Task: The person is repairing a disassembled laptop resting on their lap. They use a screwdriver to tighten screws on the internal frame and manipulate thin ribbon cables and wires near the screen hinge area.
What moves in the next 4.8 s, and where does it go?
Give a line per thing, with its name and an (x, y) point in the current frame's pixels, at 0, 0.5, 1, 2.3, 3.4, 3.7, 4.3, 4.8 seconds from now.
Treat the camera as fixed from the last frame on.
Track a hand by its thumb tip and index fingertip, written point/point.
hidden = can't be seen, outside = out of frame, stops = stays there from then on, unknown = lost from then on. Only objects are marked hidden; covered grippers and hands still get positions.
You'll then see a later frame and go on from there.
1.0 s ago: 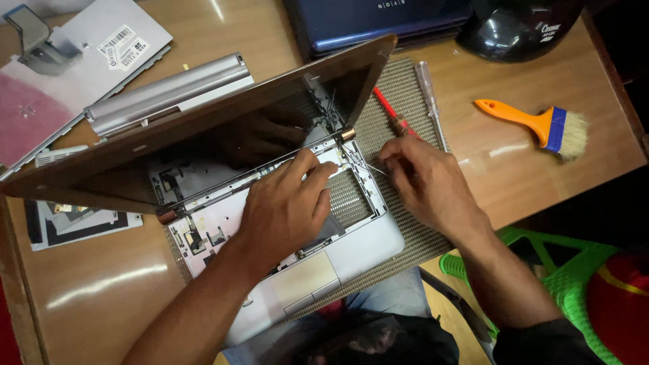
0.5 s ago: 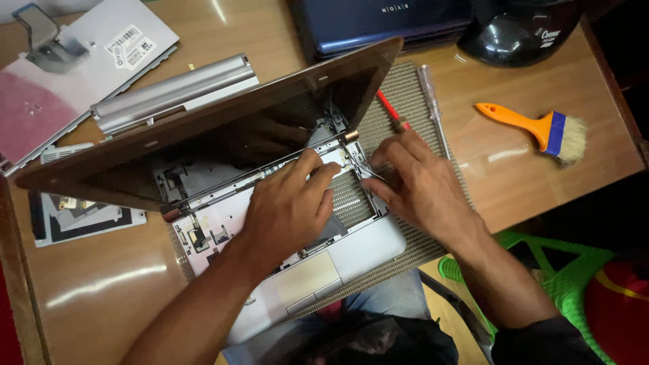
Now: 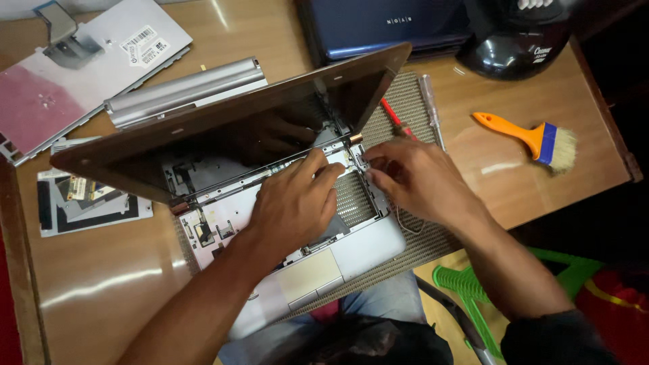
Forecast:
thin white wire: (396, 211) (408, 192) (403, 194) (399, 191) (384, 204) (375, 206) (387, 204) (396, 201)
thin black wire: hidden (417, 197) (412, 197) (416, 193) hidden hidden hidden (395, 193)
left hand: (332, 189)/(339, 169) (330, 190)/(336, 171) (330, 192)/(335, 171) (328, 190)/(336, 172) (376, 171)/(382, 157) (370, 168)/(368, 167) (355, 165)/(360, 172) (356, 191)/(361, 194)
right hand: (369, 176)/(364, 158) (364, 155)/(365, 159) (369, 159)/(363, 146) (375, 160)/(372, 146) (377, 175)/(371, 165) (376, 167)/(384, 162) (376, 172)/(386, 157) (376, 169)/(378, 159)

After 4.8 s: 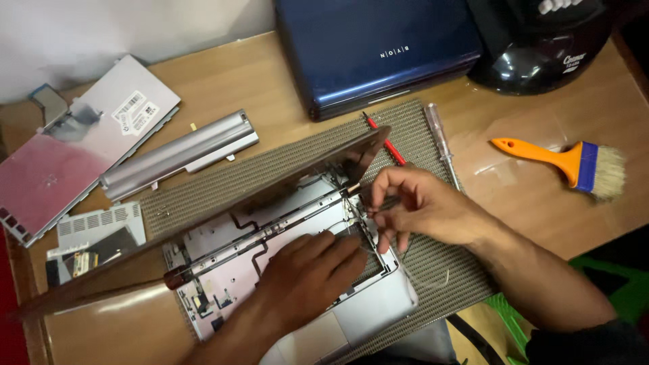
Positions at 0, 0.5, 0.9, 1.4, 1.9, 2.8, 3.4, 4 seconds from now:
thin white wire: (400, 264) (381, 265) (382, 267) (381, 280) (318, 259) (321, 282) (337, 289) (329, 286)
thin black wire: (400, 249) (415, 258) (413, 257) (380, 227) (393, 209) (382, 223) (378, 214) (379, 223)
left hand: (353, 256)/(359, 258) (336, 259)/(348, 265) (340, 254)/(354, 259) (358, 260)/(363, 270) (326, 251)/(335, 241) (326, 264)/(331, 273) (333, 267)/(350, 271) (334, 260)/(350, 257)
right hand: (377, 222)/(379, 211) (377, 210)/(377, 197) (381, 210)/(376, 215) (376, 235)/(370, 224) (393, 218)/(380, 210) (388, 238)/(381, 223) (377, 221)/(371, 203) (383, 231)/(375, 222)

